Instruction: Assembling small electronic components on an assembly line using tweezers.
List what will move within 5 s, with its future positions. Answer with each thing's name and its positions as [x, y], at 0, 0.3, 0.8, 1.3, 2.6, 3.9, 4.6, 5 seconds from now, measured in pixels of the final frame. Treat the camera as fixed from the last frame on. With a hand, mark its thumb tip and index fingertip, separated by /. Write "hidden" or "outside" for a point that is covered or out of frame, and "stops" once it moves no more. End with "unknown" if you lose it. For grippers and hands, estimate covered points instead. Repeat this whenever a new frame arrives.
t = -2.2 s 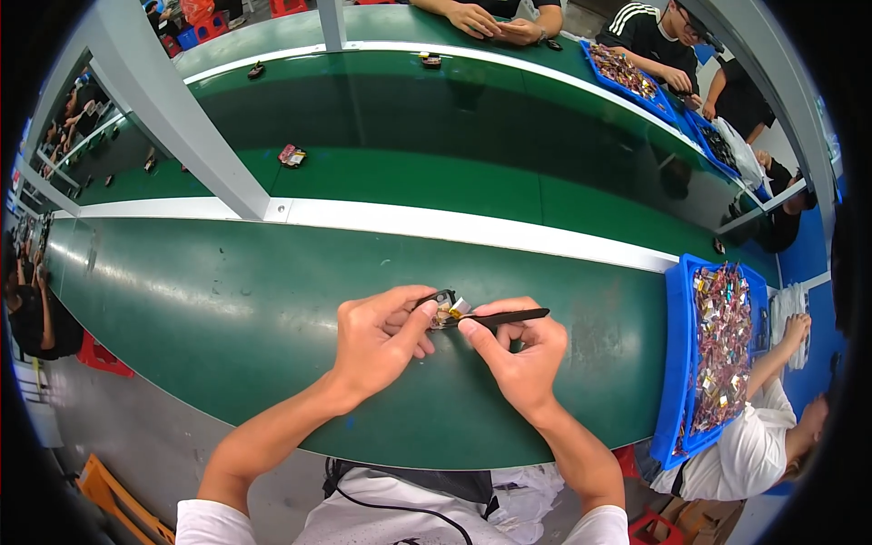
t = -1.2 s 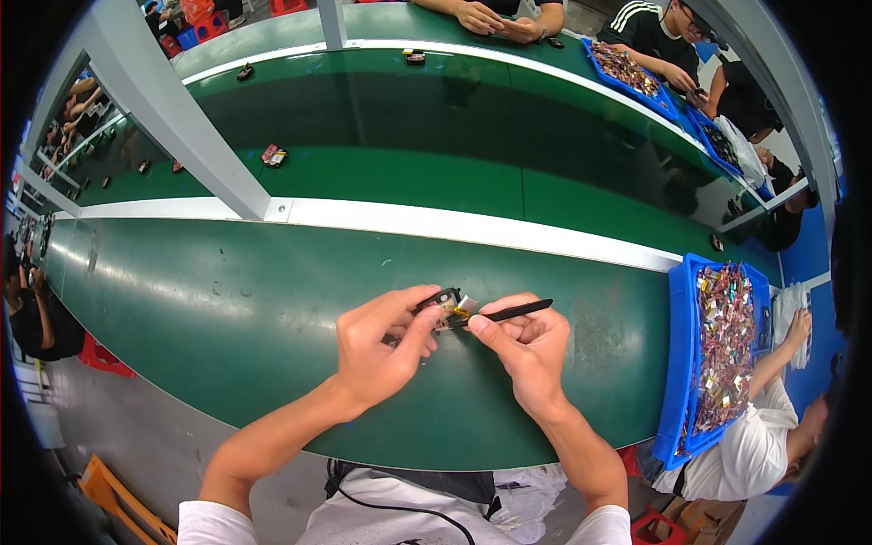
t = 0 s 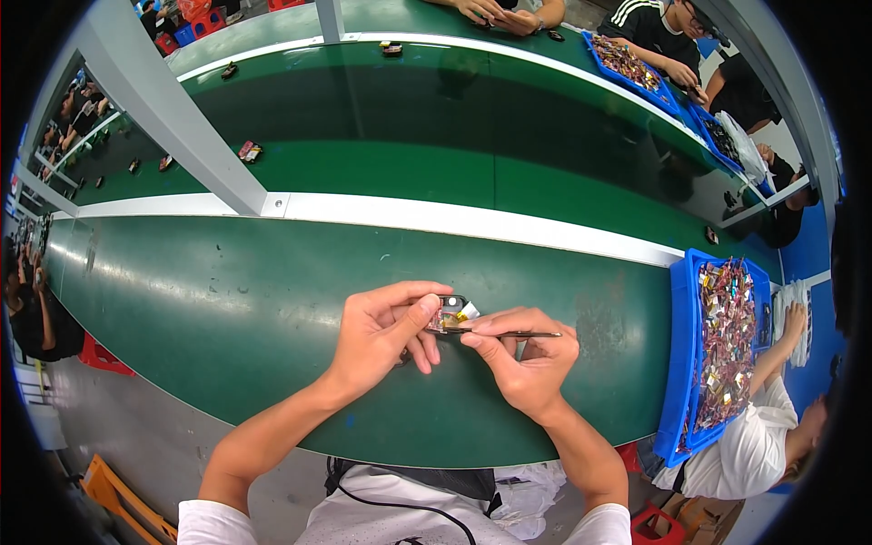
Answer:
black tweezers: [507, 332] [507, 331] [504, 335] [499, 352] [485, 314] [499, 302] [501, 322] [498, 321]
small black electronic module with battery: [452, 313] [453, 315] [451, 311] [458, 316] [434, 216] [338, 146] stops
small black electronic module with battery: hidden hidden hidden hidden [400, 354] [402, 341] [437, 306] [440, 314]
left hand: [432, 297]/[449, 291] [435, 301]/[448, 293] [435, 299]/[448, 292] [435, 302]/[446, 292] [393, 204]/[396, 194] [389, 333]/[377, 325] [424, 295]/[422, 292] [432, 303]/[431, 299]
right hand: [467, 332]/[481, 328] [469, 333]/[481, 327] [466, 334]/[479, 326] [461, 342]/[468, 343] [467, 309]/[482, 307] [475, 302]/[488, 294] [474, 321]/[485, 313] [470, 320]/[481, 310]

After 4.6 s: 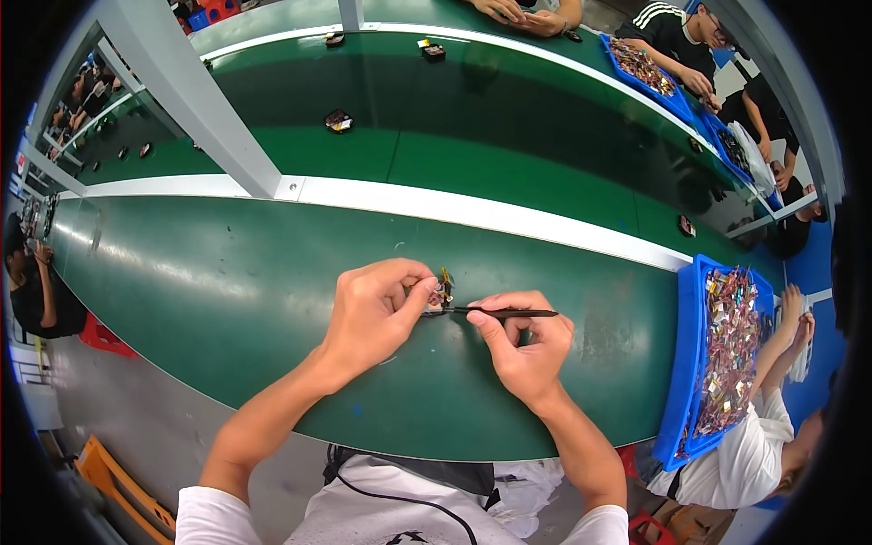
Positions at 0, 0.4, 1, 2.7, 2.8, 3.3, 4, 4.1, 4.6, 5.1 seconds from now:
black tweezers: [504, 313] [501, 312] [509, 301] [515, 323] [515, 324] [516, 321] [507, 326] [503, 331] [499, 350] [482, 331]
small black electronic module with battery: [439, 293] [442, 301] [447, 302] [456, 304] [456, 303] [456, 309] stops
left hand: [426, 282]/[424, 279] [434, 291]/[433, 286] [435, 293]/[441, 286] [437, 289]/[455, 283] [434, 290]/[453, 284] [438, 295]/[454, 290] [434, 291]/[448, 293] [434, 291]/[449, 292] [439, 292]/[451, 292] [441, 309]/[446, 296]
right hand: [476, 311]/[488, 303] [472, 310]/[485, 300] [478, 307]/[489, 298] [475, 323]/[490, 318] [475, 324]/[489, 320] [477, 325]/[488, 318] [468, 329]/[481, 317] [465, 331]/[479, 321] [461, 337]/[469, 338] [459, 342]/[457, 344]

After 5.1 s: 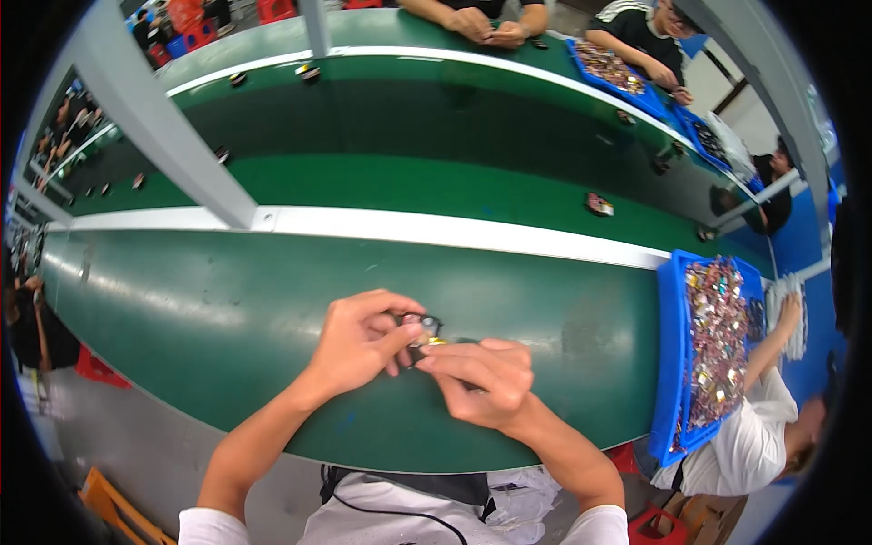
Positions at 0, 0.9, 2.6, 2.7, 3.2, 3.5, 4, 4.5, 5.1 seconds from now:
black tweezers: [456, 346] [433, 375] [440, 359] [452, 345] [444, 336] [450, 333] [454, 331] [450, 333] [488, 322]
small black electronic module with battery: [422, 334] [397, 332] [377, 314] [358, 245] [292, 168] stops
small black electronic module with battery: [599, 204] [599, 204] [599, 204] [599, 204] [599, 204] [575, 197] [601, 233] [463, 283] [412, 297]
left hand: [416, 327]/[420, 314] [409, 323]/[413, 317] [389, 303]/[387, 290] [371, 240]/[372, 235] [416, 138]/[414, 133] [511, 177]/[495, 178] [462, 188]/[463, 180] [372, 259]/[374, 257] [399, 290]/[404, 280]
right hand: [436, 359]/[433, 361] [430, 363]/[423, 363] [424, 350]/[430, 350] [435, 339]/[444, 336] [430, 329]/[440, 329] [435, 323]/[445, 323] [435, 326]/[448, 322] [430, 331]/[443, 327] [458, 326]/[470, 318]

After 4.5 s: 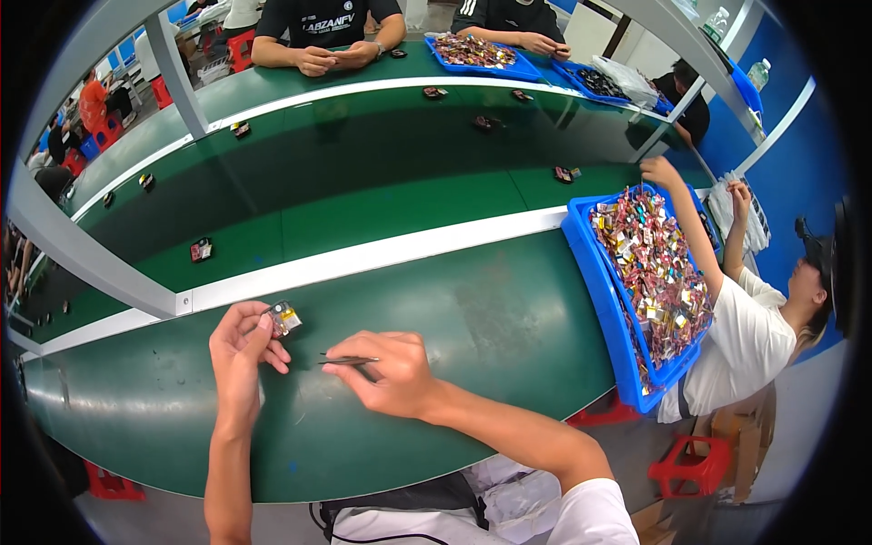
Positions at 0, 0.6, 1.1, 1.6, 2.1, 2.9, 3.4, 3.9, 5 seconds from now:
black tweezers: [350, 361] [380, 341] [374, 343] [376, 333] stops
small black electronic module with battery: [282, 320] [285, 341] [299, 350] [307, 353] stops
left hand: [266, 315]/[271, 313] [298, 336]/[303, 325] [313, 349]/[317, 335] [323, 357]/[324, 338] stops
right hand: [333, 364]/[340, 358] [355, 353]/[363, 343] [350, 355]/[356, 341] [353, 351]/[358, 338] stops

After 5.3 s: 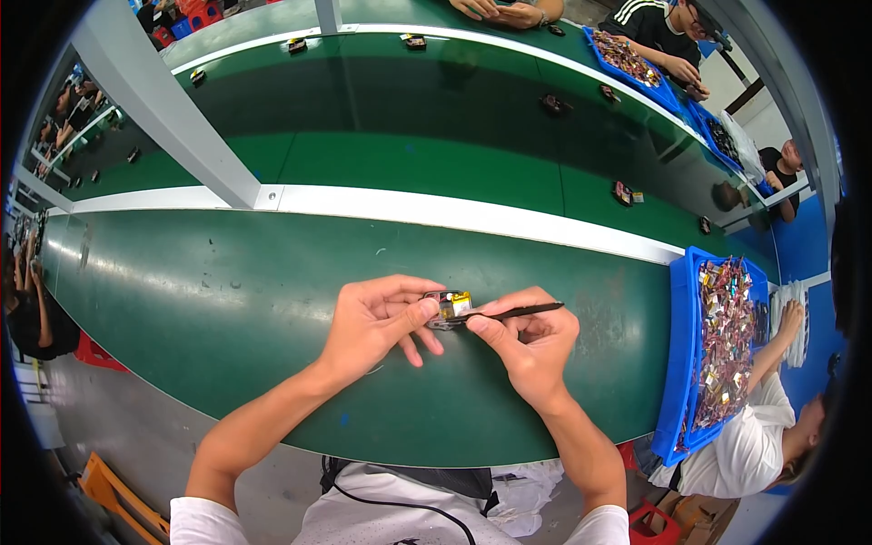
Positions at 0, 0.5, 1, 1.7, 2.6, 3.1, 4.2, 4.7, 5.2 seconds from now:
black tweezers: [511, 313] [507, 324] [502, 325] [498, 332] [493, 347] [466, 335] [457, 314] [483, 303] [498, 300]
small black electronic module with battery: [448, 308] [449, 310] [445, 313] [442, 313] [444, 315] [425, 275] [318, 130] stops
small black electronic module with battery: [624, 193] [624, 193] [624, 193] [624, 193] [624, 193] [624, 193] [548, 177] [457, 284] [427, 287]
left hand: [432, 301]/[444, 289] [433, 306]/[441, 291] [433, 308]/[441, 295] [432, 307]/[439, 293] [431, 306]/[437, 294] [396, 260]/[400, 254] [527, 158]/[513, 159] [417, 256]/[420, 256] [421, 274]/[425, 272]
right hand: [473, 318]/[484, 310] [468, 326]/[480, 320] [466, 327]/[477, 319] [463, 335]/[474, 328] [459, 340]/[460, 340] [444, 324]/[454, 324] [437, 316]/[449, 307] [456, 312]/[467, 303] [473, 305]/[483, 294]

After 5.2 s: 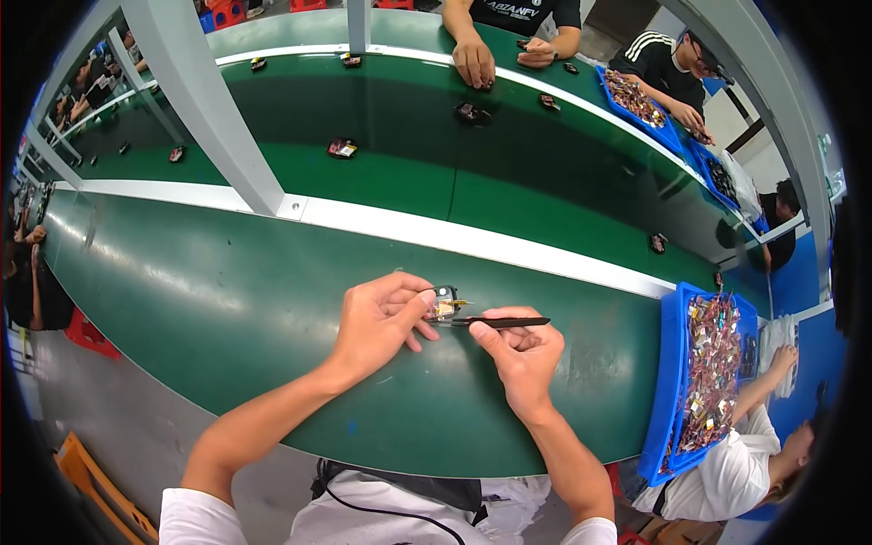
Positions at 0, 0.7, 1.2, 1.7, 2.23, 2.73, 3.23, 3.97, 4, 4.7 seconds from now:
black tweezers: [500, 322] [506, 320] [505, 319] [507, 319] [505, 322] [508, 333] [506, 338] [505, 337] [505, 338] [494, 353]
small black electronic module with battery: [443, 304] [456, 309] [458, 311] [458, 311] [456, 313] stops
left hand: [431, 293]/[433, 291] [439, 312]/[444, 297] [438, 314]/[444, 298] [439, 312]/[446, 299] [440, 312]/[444, 301] [443, 310]/[451, 307] [440, 310]/[451, 305] [435, 306]/[445, 302] [434, 305]/[444, 301] [438, 311]/[444, 306]
right hand: [477, 325]/[486, 316] [479, 322]/[488, 315] [482, 323]/[488, 313] [482, 324]/[488, 316] [478, 328]/[485, 320] [479, 333]/[489, 328] [472, 338]/[484, 331] [471, 336]/[484, 327] [471, 335]/[485, 326] [461, 344]/[470, 340]

